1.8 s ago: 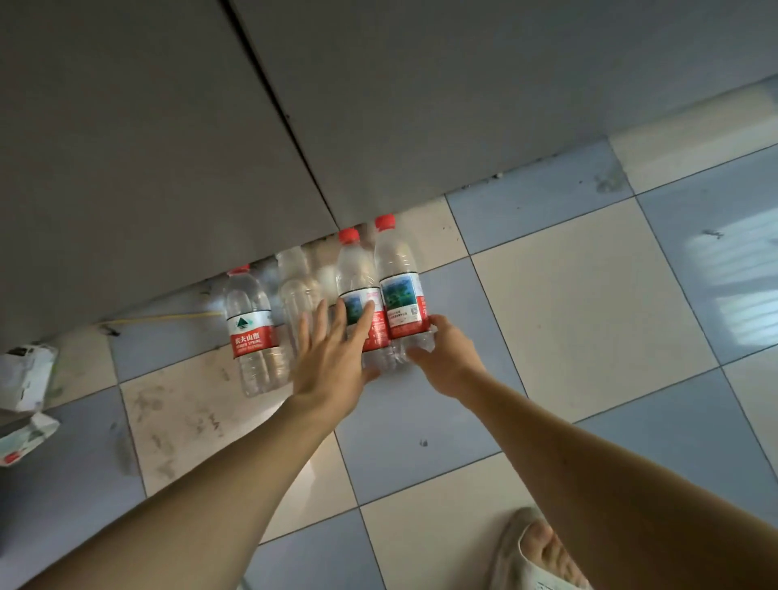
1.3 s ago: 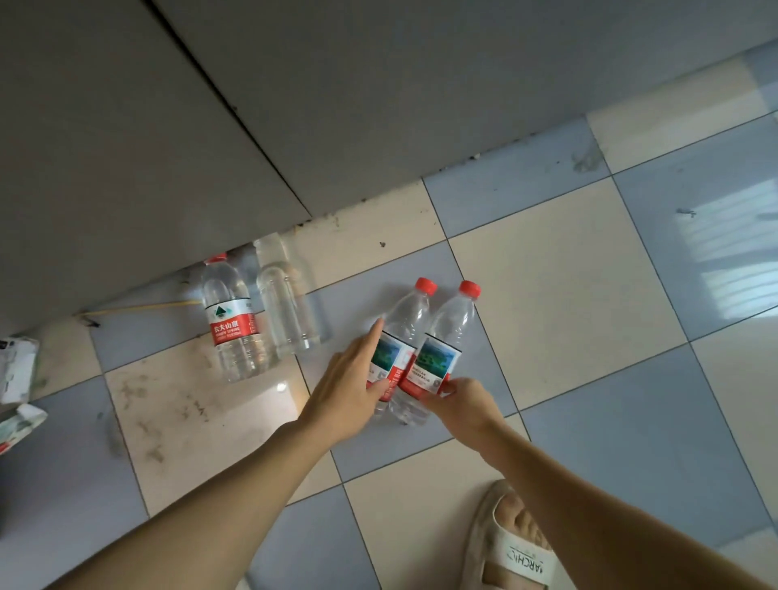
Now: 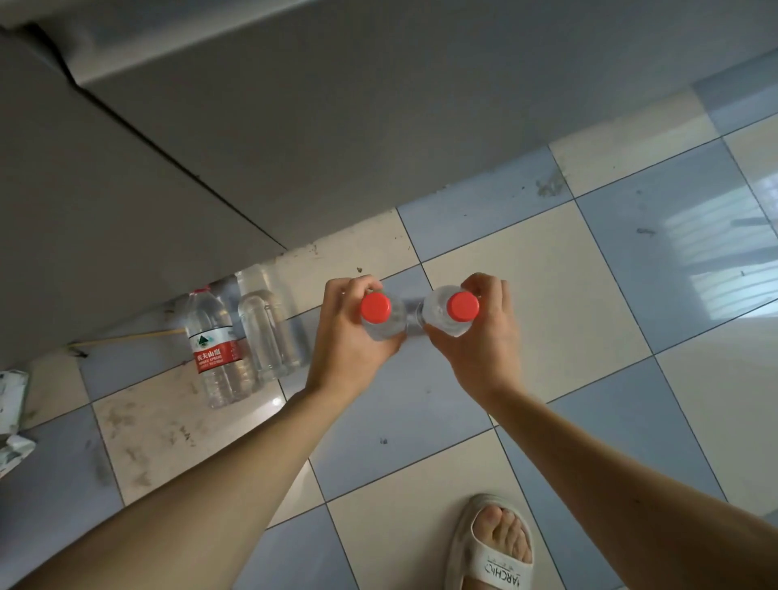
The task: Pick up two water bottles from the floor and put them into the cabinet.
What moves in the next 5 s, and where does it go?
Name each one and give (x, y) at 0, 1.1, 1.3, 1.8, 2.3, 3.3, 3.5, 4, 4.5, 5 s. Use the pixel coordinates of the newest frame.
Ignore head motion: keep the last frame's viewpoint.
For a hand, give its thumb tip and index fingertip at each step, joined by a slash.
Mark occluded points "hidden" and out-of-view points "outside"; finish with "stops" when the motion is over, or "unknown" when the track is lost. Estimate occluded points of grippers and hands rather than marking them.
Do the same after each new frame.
red-capped water bottle with landscape label: (382, 316) (379, 336) (321, 314) hidden hidden hidden hidden hidden hidden hidden
red-capped water bottle with landscape label: (447, 311) (490, 332) (656, 318) hidden hidden hidden hidden hidden hidden hidden
left hand: (403, 334)/(382, 292) (417, 372)/(377, 312) (425, 407)/(345, 299) unknown
right hand: (429, 326)/(459, 295) (452, 373)/(473, 305) (524, 428)/(557, 273) unknown

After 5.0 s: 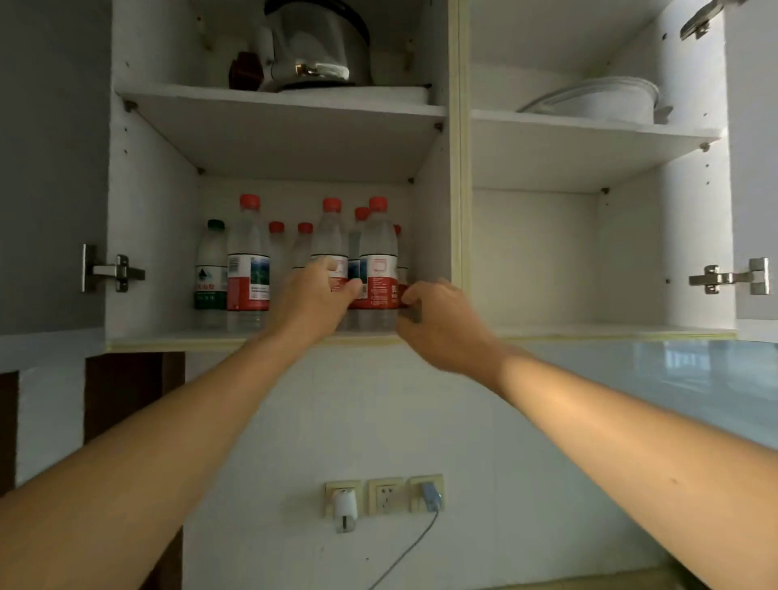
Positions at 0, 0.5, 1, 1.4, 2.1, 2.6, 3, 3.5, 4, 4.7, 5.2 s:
left hand: (359, 276)/(343, 268) (406, 480)/(397, 505) outside unknown
right hand: (403, 314)/(400, 318) (524, 560)/(514, 535) outside unknown

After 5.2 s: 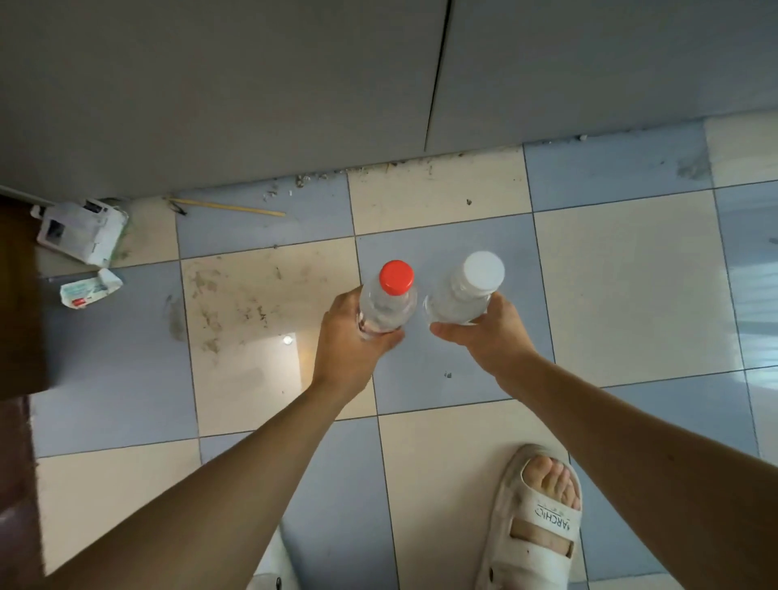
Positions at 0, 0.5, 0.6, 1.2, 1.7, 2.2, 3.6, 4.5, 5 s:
small red-capped water bottle: (388, 302) (106, 130) hidden hidden hidden hidden hidden hidden hidden
clear unlabeled bottle with wide white cap: (463, 292) (484, 124) hidden hidden hidden hidden hidden hidden hidden
left hand: (405, 330)/(378, 293) (309, 276)/(205, 183) unknown
right hand: (431, 329)/(451, 288) (395, 321)/(436, 218) unknown

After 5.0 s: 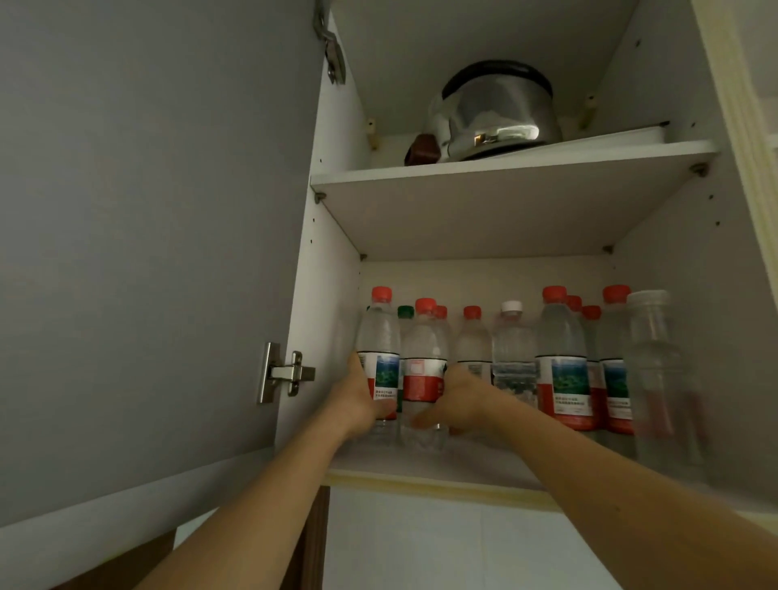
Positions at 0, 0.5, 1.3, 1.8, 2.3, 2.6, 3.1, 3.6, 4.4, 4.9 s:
red-capped water bottle with landscape label: (564, 371) (564, 371) (564, 371) (564, 371) (569, 368) (567, 371) (552, 374) (495, 371) (478, 371) (477, 373)
small red-capped water bottle: (424, 372) (414, 373) (392, 371) (399, 369) stops
red-capped water bottle with landscape label: (379, 365) (375, 368) (352, 369) stops
clear ribbed bottle with white cap: (514, 362) (514, 362) (514, 362) (514, 362) (514, 362) (515, 368) (482, 372) (440, 371) (433, 372) (432, 370)
left hand: (402, 404)/(383, 361) (389, 396)/(378, 310) (356, 372)/(368, 306) (421, 340)/(402, 285) (519, 360)/(489, 327) (538, 382)/(523, 354) (506, 386)/(481, 355) (460, 382)/(438, 377) (440, 384)/(423, 398) (438, 381)/(416, 386)
right hand: (413, 427)/(419, 400) (402, 423)/(406, 398) (377, 421)/(390, 391) (438, 391)/(444, 362) (540, 409)/(576, 342) (543, 411)/(589, 345) (536, 419)/(559, 371) (484, 415)/(504, 377) (466, 416)/(477, 379) (465, 413)/(478, 374)

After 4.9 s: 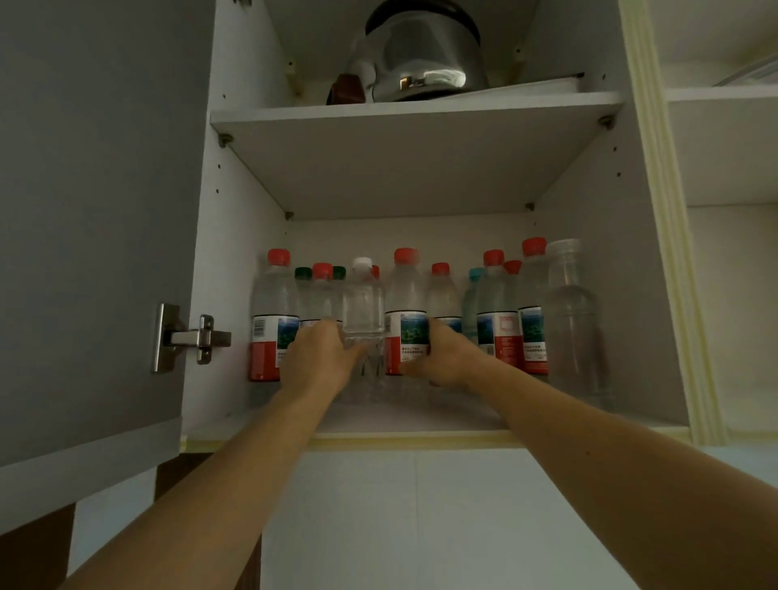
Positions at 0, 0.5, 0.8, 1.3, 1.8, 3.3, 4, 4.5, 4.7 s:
red-capped water bottle with landscape label: (535, 319) (535, 319) (535, 319) (535, 319) (535, 319) (541, 324) (558, 320) stops
clear unlabeled bottle with wide white cap: (573, 326) (567, 326) (568, 327) (567, 329) (561, 327) (499, 330) stops
red-capped water bottle with landscape label: (497, 324) (497, 324) (497, 324) (511, 325) (504, 323) (456, 316) stops
left hand: (368, 339)/(346, 345) (453, 305)/(433, 288) (499, 305)/(478, 280) (511, 318)/(489, 292) (506, 318)/(490, 292) (527, 365)/(509, 272) (538, 365)/(511, 280) (505, 379)/(500, 290) (509, 379)/(502, 290)
right hand: (395, 368)/(408, 330) (538, 339)/(552, 292) (554, 356)/(597, 302) (559, 359)/(603, 299) (548, 360)/(590, 300) (520, 295)/(525, 293) (537, 300)/(547, 279) (542, 306)/(552, 277) (549, 340)/(561, 276)

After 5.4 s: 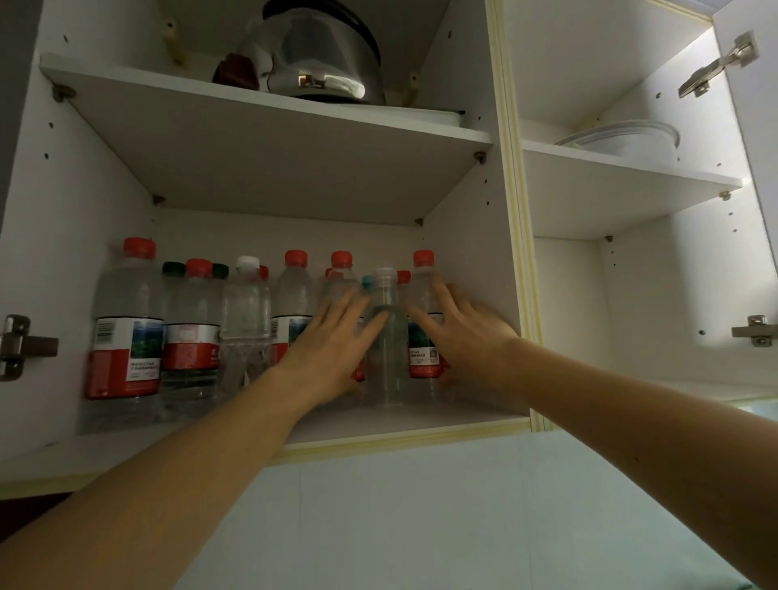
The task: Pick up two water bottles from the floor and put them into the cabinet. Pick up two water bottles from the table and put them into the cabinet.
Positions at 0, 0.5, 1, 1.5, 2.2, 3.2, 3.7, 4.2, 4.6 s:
red-capped water bottle with landscape label: (425, 328) (424, 329) (422, 328) (425, 328) (503, 363) hidden hidden hidden hidden
red-capped water bottle with landscape label: (342, 326) (342, 327) (344, 326) (349, 330) (418, 368) hidden hidden hidden hidden
left hand: (364, 385)/(384, 302) (395, 383)/(389, 303) (384, 368)/(387, 301) (356, 372)/(368, 303) (420, 442)/(422, 470) outside outside outside outside
right hand: (440, 377)/(403, 292) (437, 371)/(406, 298) (434, 371)/(411, 299) (434, 377)/(418, 304) (554, 496)/(543, 547) outside outside outside outside

